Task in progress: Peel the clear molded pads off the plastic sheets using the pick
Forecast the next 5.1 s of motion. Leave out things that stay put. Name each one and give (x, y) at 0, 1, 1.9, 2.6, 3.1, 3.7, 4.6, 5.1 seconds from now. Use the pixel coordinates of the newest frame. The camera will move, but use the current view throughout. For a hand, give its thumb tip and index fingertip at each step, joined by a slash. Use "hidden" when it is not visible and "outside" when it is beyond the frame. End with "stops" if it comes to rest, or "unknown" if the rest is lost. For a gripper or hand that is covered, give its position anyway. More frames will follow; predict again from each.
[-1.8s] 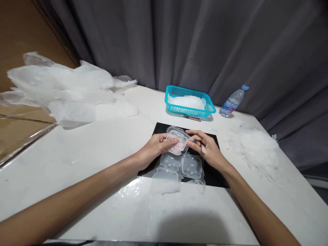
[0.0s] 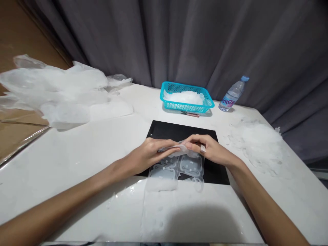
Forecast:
white flat pick tool: (202, 148) (196, 138) (203, 148) (194, 154) (197, 154) (200, 147) (199, 146) (204, 125)
clear molded pad: (174, 150) (176, 146) (178, 145) (174, 143) (175, 145) (178, 144) (176, 143) (188, 116)
left hand: (176, 151)/(180, 150) (177, 143)/(177, 144) (177, 142)/(175, 142) (174, 145)/(176, 144) (175, 144)/(173, 145) (175, 135)/(170, 140) (174, 136)/(167, 141) (177, 169)/(182, 151)
right hand: (185, 144)/(182, 149) (191, 131)/(191, 128) (185, 143)/(188, 144) (180, 144)/(178, 144) (182, 142)/(180, 143) (186, 137)/(185, 139) (186, 135)/(187, 145) (194, 111)/(192, 116)

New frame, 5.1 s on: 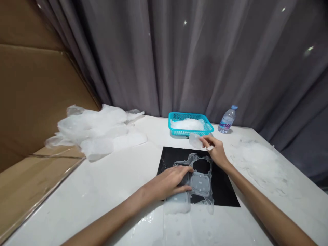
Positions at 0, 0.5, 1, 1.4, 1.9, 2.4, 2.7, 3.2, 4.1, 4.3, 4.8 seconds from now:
white flat pick tool: (210, 148) (215, 134) (220, 169) (220, 174) (219, 178) (219, 180) (218, 182) (221, 180) (219, 179) (220, 179) (224, 193)
clear molded pad: (200, 183) (194, 171) (197, 166) stops
clear plastic sheet of molded pads: (188, 193) (186, 183) (193, 188) stops
left hand: (192, 190)/(195, 172) (184, 174)/(188, 164) (193, 192)/(196, 176) (195, 197)/(199, 176) (191, 192)/(196, 174) (193, 193)/(197, 175) (193, 193)/(198, 179) (193, 194)/(194, 180) (192, 193)/(200, 177) stops
right hand: (200, 137)/(199, 140) (211, 121)/(204, 130) (202, 171)/(203, 170) (204, 176)/(203, 177) (202, 179)/(202, 179) (202, 179)/(201, 179) (201, 178)/(199, 179) (204, 179)/(203, 179) (203, 178)/(201, 178) stops

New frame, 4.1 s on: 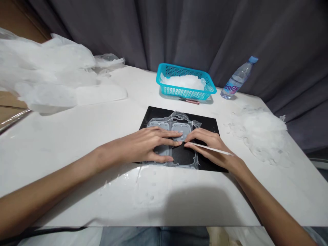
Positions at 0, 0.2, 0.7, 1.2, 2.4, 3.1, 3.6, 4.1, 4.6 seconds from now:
white flat pick tool: (208, 148) (208, 148) (209, 162) (208, 154) (207, 146) (192, 147) (192, 146) (190, 144) (196, 150)
clear molded pad: (181, 131) (181, 131) (181, 131) (180, 131) (180, 125) (178, 126) (178, 124) (177, 127) (175, 125)
left hand: (172, 161)/(185, 144) (173, 161)/(185, 144) (173, 162)/(185, 144) (171, 162)/(183, 144) (182, 131)/(178, 122) (185, 133)/(176, 132) (186, 130)/(178, 129) (185, 132)/(179, 131) (183, 129)/(179, 128)
right hand: (188, 146)/(186, 146) (187, 146)/(185, 146) (190, 146)/(185, 148) (187, 141)/(181, 137) (197, 129)/(190, 121) (186, 137)/(186, 139) (183, 138)/(184, 140) (187, 137)/(188, 139) (183, 136)/(189, 136)

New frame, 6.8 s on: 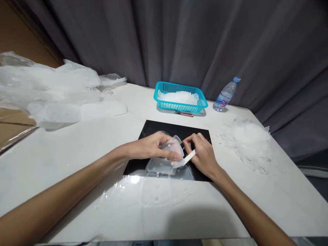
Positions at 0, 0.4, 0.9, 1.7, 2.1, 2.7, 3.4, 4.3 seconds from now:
white flat pick tool: (187, 159) (202, 165) (197, 174) (197, 168) (192, 171) (188, 167) (192, 162) (199, 152)
clear molded pad: (173, 150) (171, 148) (171, 150) (170, 150) (168, 145) (171, 139) (171, 141) (174, 148)
left hand: (182, 160)/(176, 161) (176, 158)/(178, 160) (175, 159)/(177, 162) (175, 167)/(181, 141) (176, 158)/(177, 138) (179, 147)/(175, 130) (177, 152)/(180, 129) (183, 141)/(181, 143)
right hand: (186, 143)/(186, 147) (191, 145)/(191, 149) (189, 156)/(184, 149) (187, 154)/(181, 154) (184, 152)/(183, 150) (186, 147)/(182, 146) (191, 140)/(190, 142) (189, 137)/(185, 138)

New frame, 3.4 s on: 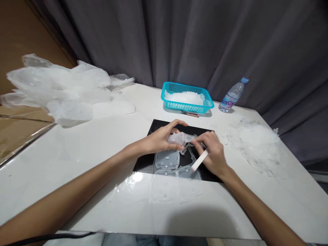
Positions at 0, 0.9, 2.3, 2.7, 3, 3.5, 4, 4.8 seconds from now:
white flat pick tool: (199, 161) (207, 150) (213, 154) (210, 151) (207, 152) (215, 151) (204, 148) (206, 155)
clear molded pad: (179, 139) (181, 146) (188, 142) (187, 140) (188, 145) (191, 143) (188, 142) (185, 139)
left hand: (185, 150)/(188, 128) (191, 140)/(189, 141) (192, 141)/(191, 141) (190, 141)/(187, 135) (192, 144)/(191, 146) (192, 145)/(189, 146) (190, 142)/(188, 145) (189, 141)/(187, 142)
right hand: (199, 139)/(198, 141) (197, 136)/(193, 137) (195, 142)/(194, 141) (198, 138)/(200, 138) (193, 141)/(192, 140) (199, 139)/(198, 139) (194, 140)/(191, 140) (196, 141)/(194, 140)

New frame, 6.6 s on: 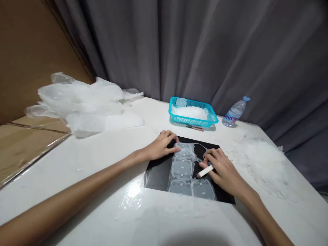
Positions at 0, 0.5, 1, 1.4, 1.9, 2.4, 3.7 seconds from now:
white flat pick tool: (205, 172) (205, 177) (207, 160) (205, 160) (210, 156) (206, 160) (206, 162)
clear plastic sheet of molded pads: (191, 179) (193, 176) (192, 171) (193, 170) (193, 169) (194, 172) (194, 172)
left hand: (183, 149)/(179, 144) (192, 144)/(180, 142) (190, 143)/(188, 139) (194, 130)/(190, 133) (193, 140)/(192, 134) (191, 185)/(187, 161) (187, 161)/(187, 149)
right hand: (203, 163)/(204, 165) (199, 167)/(208, 177) (204, 154)/(208, 160) (204, 153)/(204, 152) (210, 151)/(212, 148) (207, 151)/(204, 151) (189, 157)/(188, 158)

